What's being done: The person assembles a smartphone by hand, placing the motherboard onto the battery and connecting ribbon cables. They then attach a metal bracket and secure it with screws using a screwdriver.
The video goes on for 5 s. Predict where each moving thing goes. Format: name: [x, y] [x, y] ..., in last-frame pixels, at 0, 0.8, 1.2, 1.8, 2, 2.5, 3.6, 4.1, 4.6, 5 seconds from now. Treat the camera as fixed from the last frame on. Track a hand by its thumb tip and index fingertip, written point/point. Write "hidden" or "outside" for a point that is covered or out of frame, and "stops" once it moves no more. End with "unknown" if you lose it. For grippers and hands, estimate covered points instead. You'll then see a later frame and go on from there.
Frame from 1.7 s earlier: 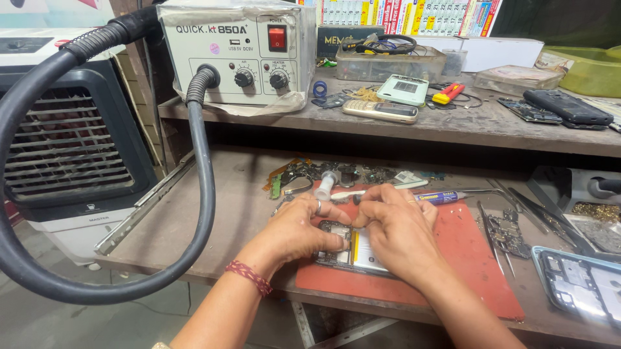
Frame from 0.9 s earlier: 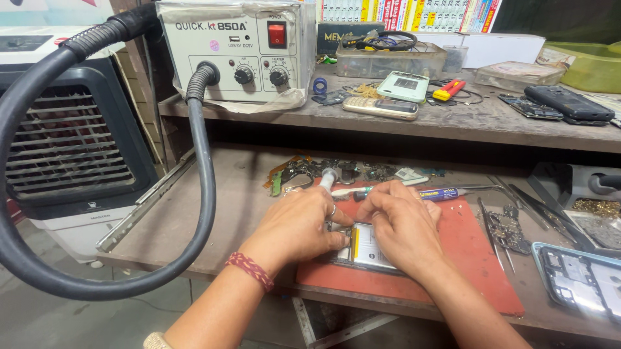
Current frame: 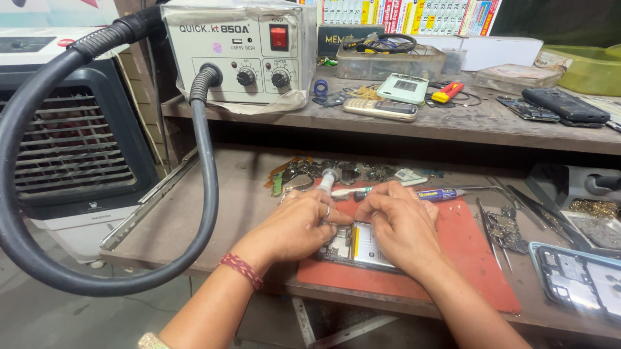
left hand: [332, 232]/[350, 223] [312, 231]/[350, 224] [314, 226]/[343, 214] [318, 236]/[346, 224] [319, 234]/[348, 226] [318, 236]/[354, 225] [346, 243]/[344, 223] [347, 243]/[346, 226] [347, 243]/[346, 231] [339, 242]/[343, 226]
right hand: [378, 216]/[362, 218] [378, 215]/[362, 218] [377, 216]/[360, 217] [378, 216]/[362, 220] [378, 216]/[361, 222] [378, 215]/[365, 223] [376, 219]/[364, 222] [373, 216]/[362, 224] [363, 231]/[365, 227] [354, 239]/[365, 230]

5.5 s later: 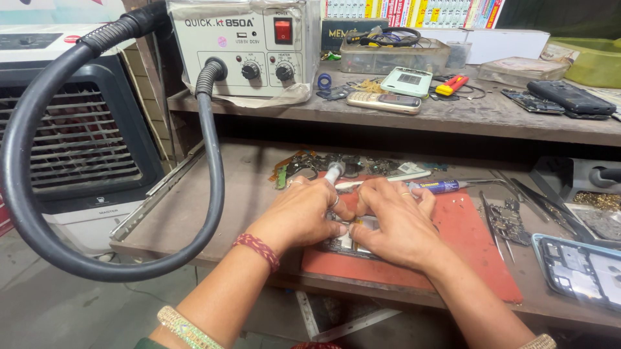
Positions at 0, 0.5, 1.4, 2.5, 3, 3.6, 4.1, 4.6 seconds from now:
opened smartphone with exposed battery: [368, 242] [368, 242] [368, 242] [368, 242] [376, 237] [376, 237] [389, 223] [402, 202]
left hand: [341, 234]/[347, 216] [339, 232]/[345, 214] [348, 231]/[345, 214] [336, 234]/[345, 205] [316, 190]/[323, 179] [317, 205]/[322, 188] [348, 186]/[336, 177] [355, 171]/[345, 159]
right hand: [354, 236]/[364, 214] [361, 220]/[361, 210] [370, 211]/[363, 210] [379, 202]/[371, 203] [393, 244]/[393, 217] [395, 264]/[382, 195] [402, 244]/[399, 185] [423, 228]/[416, 162]

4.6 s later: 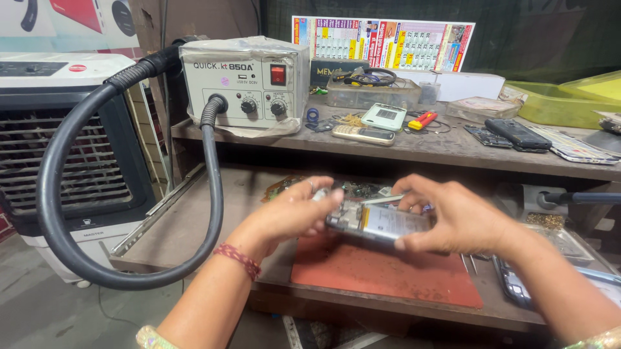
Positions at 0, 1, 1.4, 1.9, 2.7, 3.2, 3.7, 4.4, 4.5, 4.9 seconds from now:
opened smartphone with exposed battery: [381, 223] [365, 261] stops
tiny phone camera module: hidden hidden hidden hidden [325, 211] [328, 212] [330, 221] [326, 227] stops
white toothbrush: [380, 201] [380, 201] [350, 197] [351, 192] [361, 195] [367, 200] [372, 204] stops
left hand: [341, 196]/[332, 185] [312, 215]/[314, 212] [317, 204]/[312, 205] [317, 212]/[321, 202] [320, 215]/[325, 202] [321, 216]/[320, 207] [326, 229]/[325, 212] [318, 232]/[318, 221] stops
right hand: [399, 245]/[393, 188] [383, 260]/[373, 232] [360, 219]/[344, 206] [343, 213]/[334, 201] [348, 211]/[339, 198] [333, 215]/[330, 212] [336, 224]/[333, 229] [339, 227]/[337, 226] stops

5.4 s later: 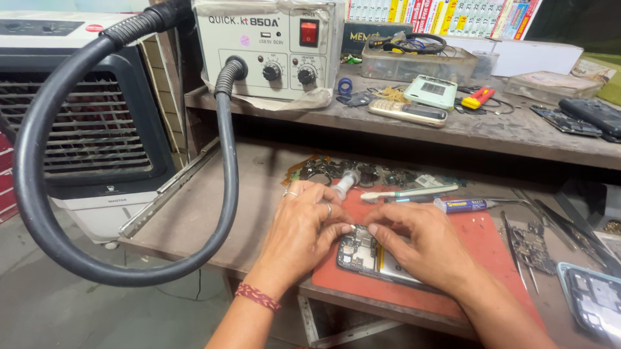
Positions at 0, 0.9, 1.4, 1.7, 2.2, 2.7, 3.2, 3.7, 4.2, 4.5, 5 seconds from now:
tiny phone camera module: [353, 228] [353, 231] [355, 233] [345, 232] [341, 230] [341, 231] [341, 233] [344, 236] [345, 240] [351, 244] [349, 249]
left hand: [348, 229]/[346, 223] [346, 233]/[344, 225] [349, 234]/[346, 228] [339, 235]/[338, 228] [334, 233]/[333, 225] [333, 232]/[331, 226] [335, 235]/[333, 229] [337, 240]/[335, 228] stops
right hand: [371, 229]/[367, 221] [369, 233]/[368, 225] [369, 233]/[367, 225] [369, 234]/[369, 225] [371, 233]/[369, 227] [347, 235]/[346, 234] [345, 234]/[347, 228] [348, 238]/[347, 223] [351, 242]/[347, 239] [356, 247]/[348, 240] [355, 254]/[349, 247]

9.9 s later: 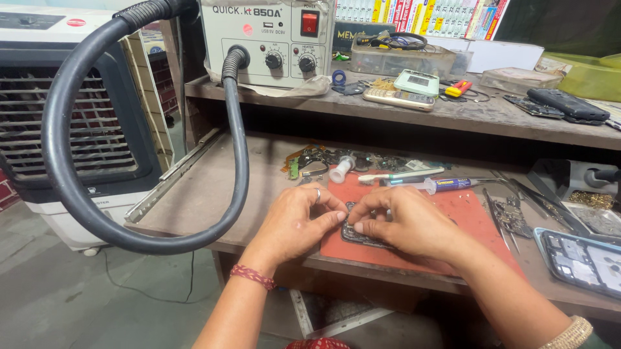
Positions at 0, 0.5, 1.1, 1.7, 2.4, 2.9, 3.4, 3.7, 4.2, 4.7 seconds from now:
left hand: [341, 218]/[340, 211] [340, 220]/[340, 215] [347, 236]/[343, 222] [338, 225]/[343, 218] [341, 231]/[342, 224] [345, 238]/[344, 223] [342, 232]/[343, 217] [345, 235]/[344, 222] [343, 237]/[345, 227] [340, 230]/[344, 223]
right hand: [358, 230]/[352, 218] [357, 234]/[351, 225] [354, 238]/[351, 227] [361, 228]/[352, 220] [362, 236]/[353, 223] [363, 236]/[353, 226] [361, 230]/[351, 220] [363, 234]/[355, 230] [369, 240]/[357, 237] [370, 229]/[359, 224]

